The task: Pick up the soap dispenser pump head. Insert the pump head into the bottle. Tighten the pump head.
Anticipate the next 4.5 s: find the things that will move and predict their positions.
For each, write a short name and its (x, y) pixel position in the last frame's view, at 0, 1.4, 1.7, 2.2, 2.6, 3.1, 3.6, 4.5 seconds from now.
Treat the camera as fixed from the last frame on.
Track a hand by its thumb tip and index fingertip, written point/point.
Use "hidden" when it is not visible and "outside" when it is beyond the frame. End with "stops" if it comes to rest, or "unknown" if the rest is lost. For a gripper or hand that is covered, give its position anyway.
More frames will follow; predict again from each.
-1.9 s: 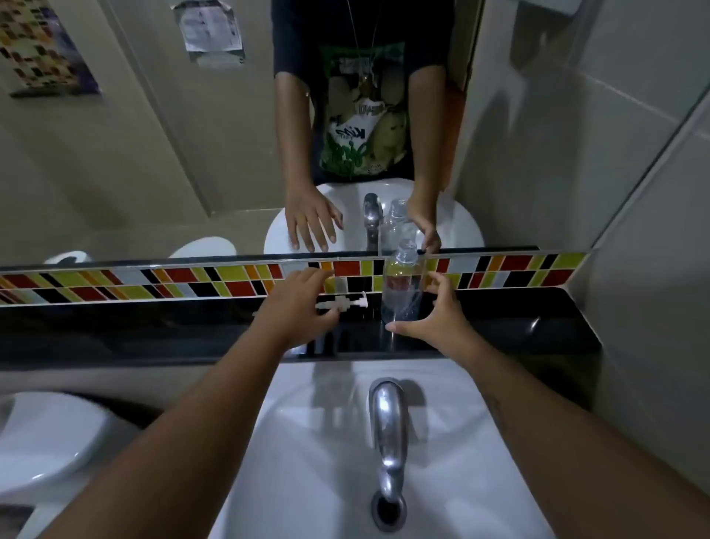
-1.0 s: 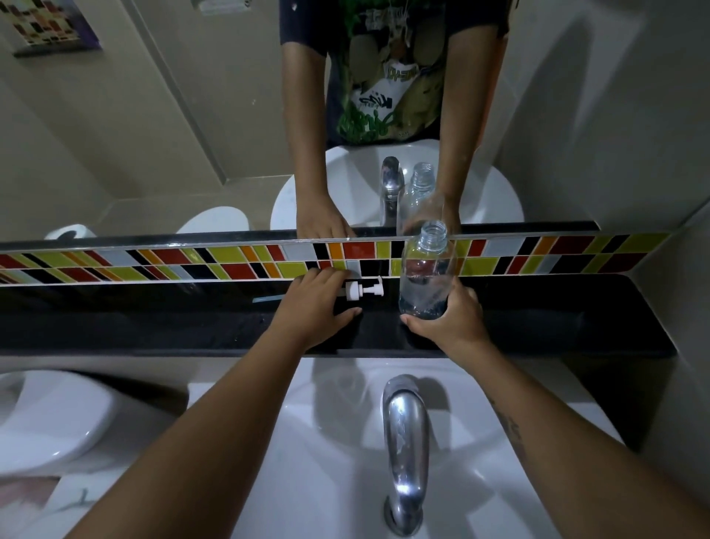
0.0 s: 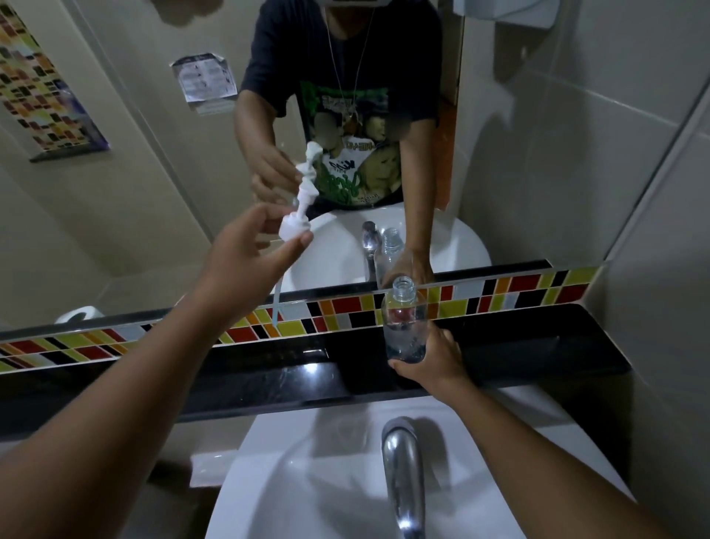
white pump head with tube: (296, 221) (362, 209) (384, 232) (398, 268) (401, 275) (394, 275) (396, 277) (400, 277)
left hand: (311, 233)/(300, 218) (380, 217)/(369, 210) (395, 244)/(391, 233) (404, 281)/(401, 267) (406, 291)/(402, 275) (401, 294)/(398, 276) (401, 294)/(395, 281) (415, 364)/(385, 315)
right hand: (389, 366)/(414, 330) (388, 365)/(415, 330) (390, 365)/(416, 332) (390, 366)/(415, 329) (389, 365)/(414, 327) (385, 364)/(411, 326) (384, 364)/(410, 326) (411, 355)/(439, 297)

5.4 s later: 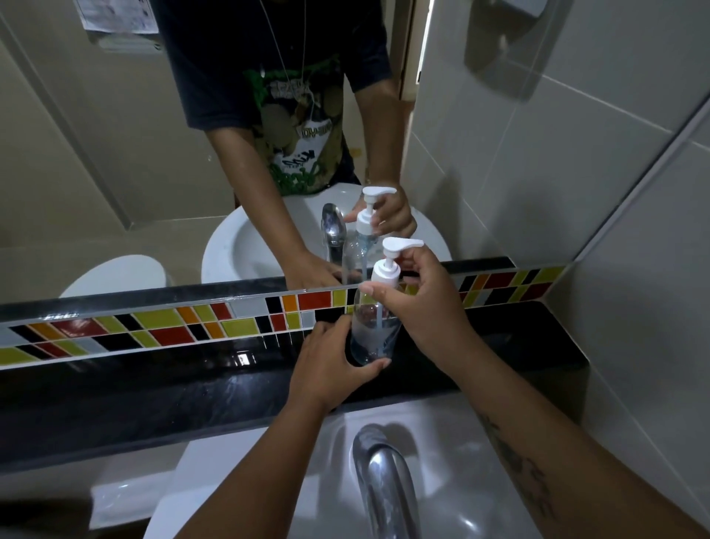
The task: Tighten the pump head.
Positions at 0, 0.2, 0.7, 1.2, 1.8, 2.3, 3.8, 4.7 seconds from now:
right hand: (360, 286)/(381, 249) (372, 289)/(375, 251) (364, 291)/(381, 249) (357, 287)/(384, 262) (359, 288)/(381, 256) (360, 286)/(385, 267) (371, 279)/(370, 257) (364, 279)/(372, 268)

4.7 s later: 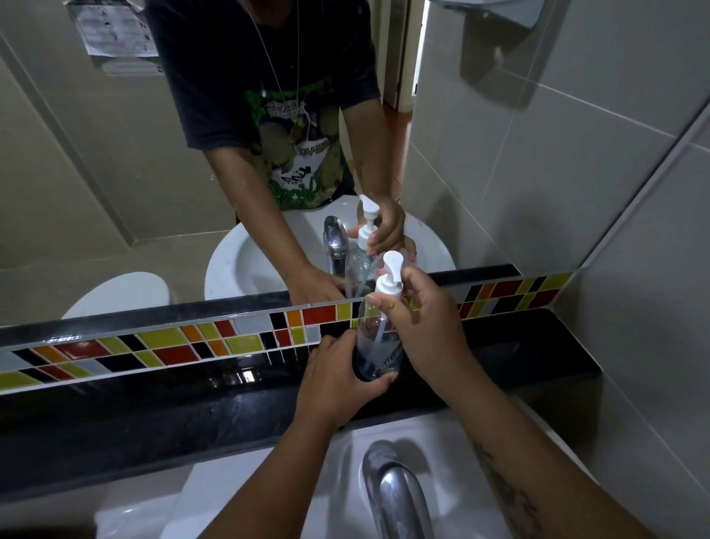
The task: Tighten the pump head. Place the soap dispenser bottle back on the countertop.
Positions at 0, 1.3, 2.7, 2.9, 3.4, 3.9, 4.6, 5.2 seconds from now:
white pump head with tube: (389, 283) (381, 286) (376, 285) (376, 284) (378, 284) (376, 287) (370, 280) (336, 279)
clear plastic soap bottle: (379, 338) (375, 339) (370, 334) (371, 335) (371, 335) (369, 335) (369, 339) (341, 335)
left hand: (393, 376)/(369, 340) (399, 380)/(370, 340) (386, 379)/(358, 341) (384, 377)/(357, 340) (384, 375)/(360, 337) (384, 374)/(360, 336) (377, 390)/(348, 345) (340, 377)/(322, 348)
right hand: (370, 292)/(378, 281) (355, 301)/(377, 281) (375, 265)/(362, 247) (381, 263)/(359, 260) (388, 268)/(372, 276) (386, 271)/(367, 278) (391, 384)/(391, 336) (356, 374)/(361, 342)

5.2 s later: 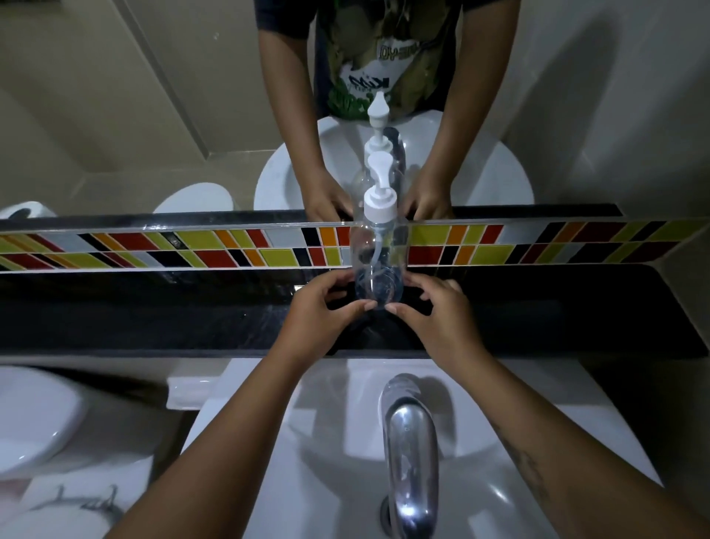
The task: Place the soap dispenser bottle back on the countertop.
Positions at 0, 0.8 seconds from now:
left hand: (371, 305)/(358, 273) (309, 310)/(279, 277)
right hand: (388, 305)/(400, 272) (436, 295)/(469, 263)

